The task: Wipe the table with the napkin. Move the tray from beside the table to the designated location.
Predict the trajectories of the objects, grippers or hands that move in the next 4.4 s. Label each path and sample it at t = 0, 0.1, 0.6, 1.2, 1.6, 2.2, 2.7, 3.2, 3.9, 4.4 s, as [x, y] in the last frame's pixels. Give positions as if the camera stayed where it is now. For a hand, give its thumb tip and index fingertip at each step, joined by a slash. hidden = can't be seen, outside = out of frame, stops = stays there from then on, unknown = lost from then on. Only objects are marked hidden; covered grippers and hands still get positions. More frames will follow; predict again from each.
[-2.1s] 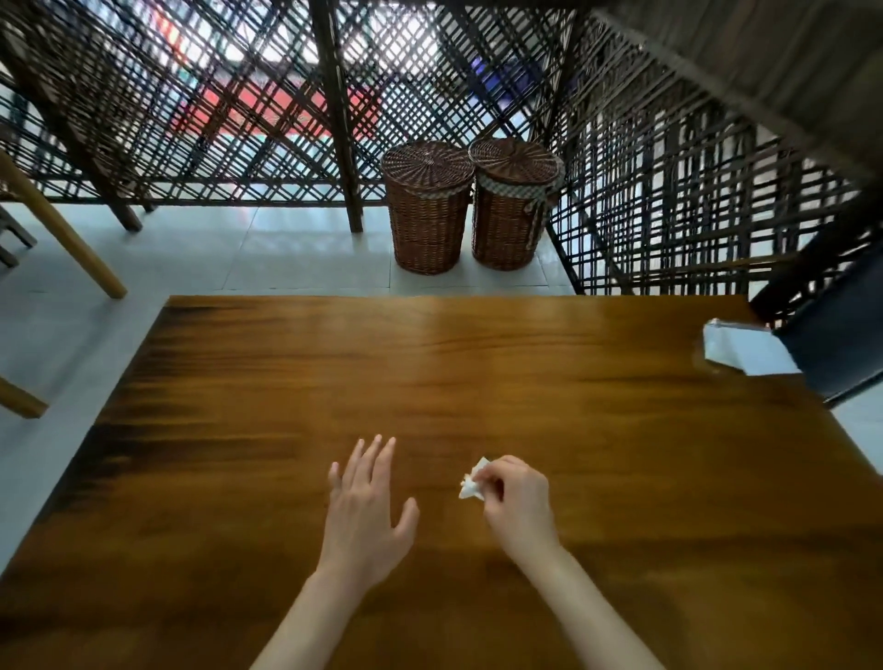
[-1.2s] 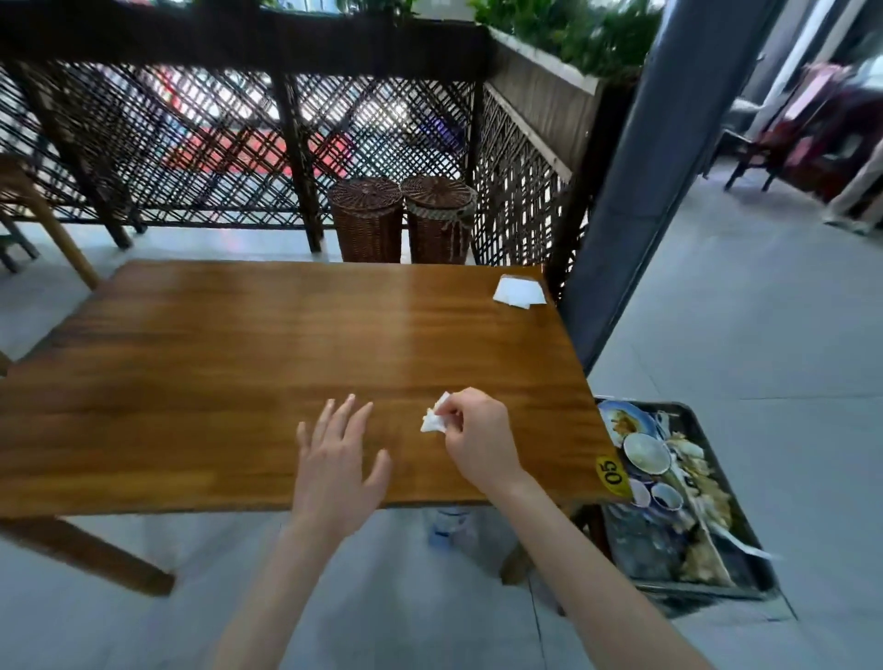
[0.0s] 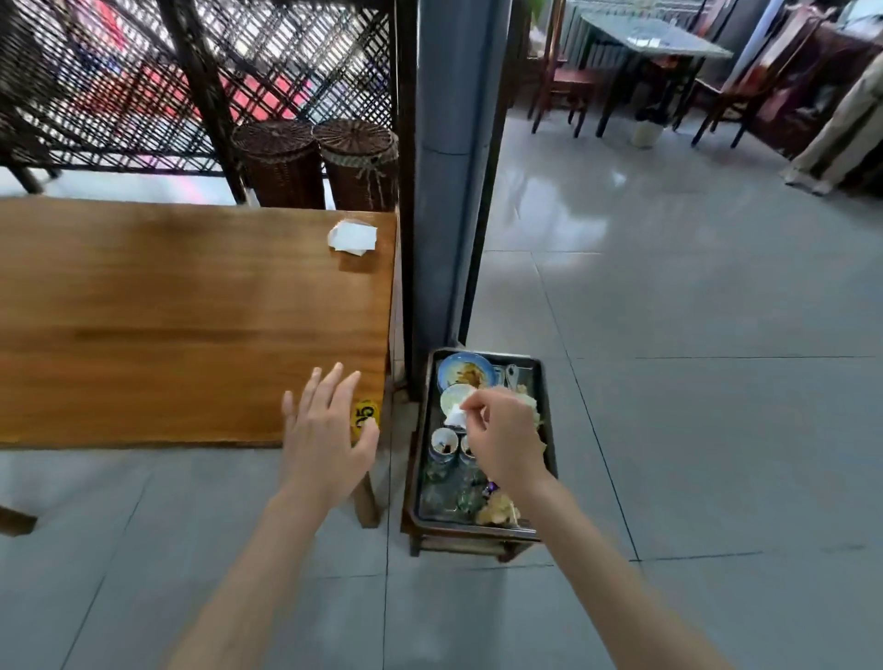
crumpled white napkin: [457, 416] [476, 410] [516, 399] [512, 427] [513, 431] [519, 436] stops
tissue pack in clear plastic: [352, 238] [352, 238] [352, 238] [352, 238] [352, 238] [352, 238] [352, 238] [352, 238] [356, 240] [383, 251]
left hand: [369, 412]/[357, 365] [394, 401]/[382, 357] [479, 360]/[467, 328] [486, 380]/[476, 355] [480, 385]/[471, 361] [463, 349]/[450, 322] [389, 298]/[374, 271] [318, 264]/[308, 243] [301, 264]/[294, 243] [335, 274]/[328, 256]
right hand: [471, 410]/[461, 413] [491, 404]/[483, 407] [527, 387]/[522, 389] [523, 413]/[519, 412] [522, 411]/[520, 407] [490, 368]/[501, 337] [443, 317]/[452, 282] [356, 276]/[372, 245] [362, 250]/[360, 251] [390, 271]/[384, 263]

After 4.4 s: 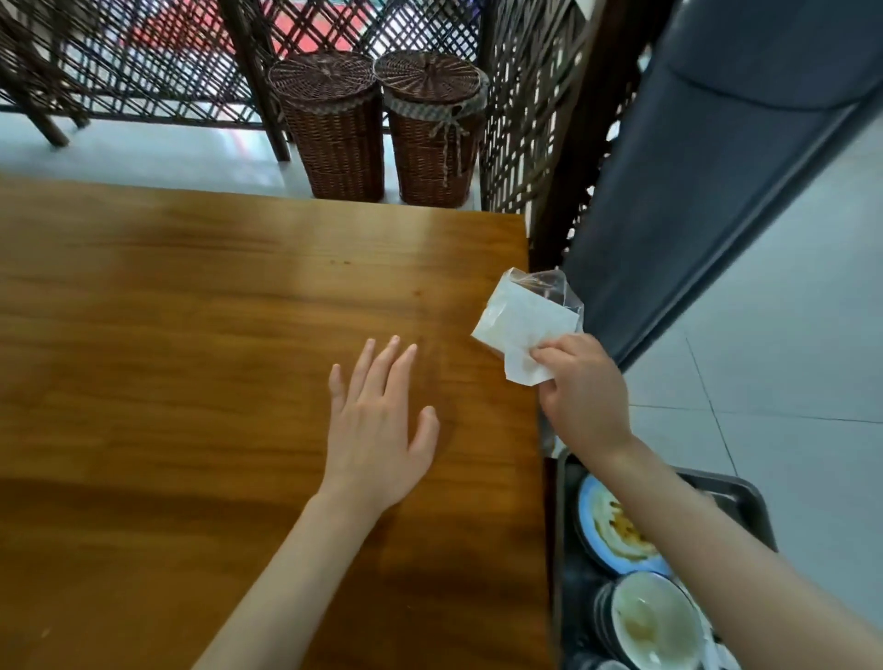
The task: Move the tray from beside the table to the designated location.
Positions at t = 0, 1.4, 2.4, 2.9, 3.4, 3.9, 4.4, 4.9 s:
tissue pack in clear plastic: [528, 322] [630, 508] [625, 516] stops
metal tray of dirty dishes: [665, 587] [665, 587] [665, 587] [665, 587] [665, 587] [665, 587] [698, 641] [688, 638]
left hand: [437, 395]/[419, 341] [645, 528]/[612, 470] [691, 613]/[621, 565] [687, 646]/[629, 641] outside outside outside outside
right hand: [544, 371]/[534, 354] [657, 545]/[648, 504] [690, 574]/[666, 502] [699, 574]/[659, 526] [670, 551]/[629, 515] [654, 514]/[625, 495] [647, 503]/[625, 452] [642, 499]/[627, 455]

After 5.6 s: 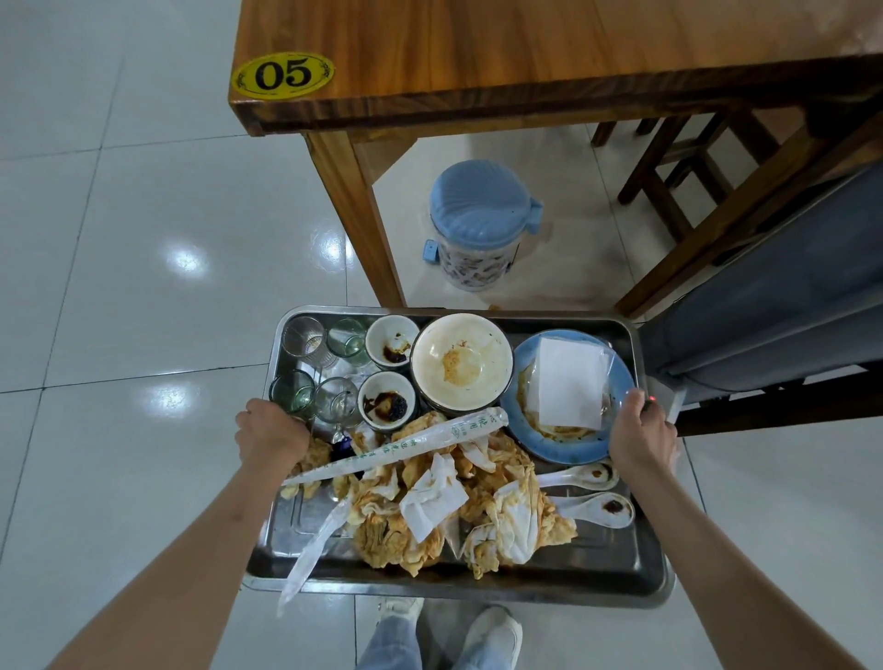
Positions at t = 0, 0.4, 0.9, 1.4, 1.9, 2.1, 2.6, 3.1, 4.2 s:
left hand: [294, 429]/[259, 415] [294, 423]/[262, 413] [280, 433]/[257, 412] [277, 429]/[256, 417] [277, 423]/[270, 410] [275, 414]/[273, 414] [267, 398]/[265, 399] stops
right hand: [627, 391]/[644, 406] [628, 429]/[648, 419] [650, 441]/[652, 423] [635, 445]/[647, 428] [637, 435]/[646, 409] [643, 438]/[643, 412] [646, 409]/[639, 411] [647, 411]/[637, 424] [648, 406]/[638, 439]

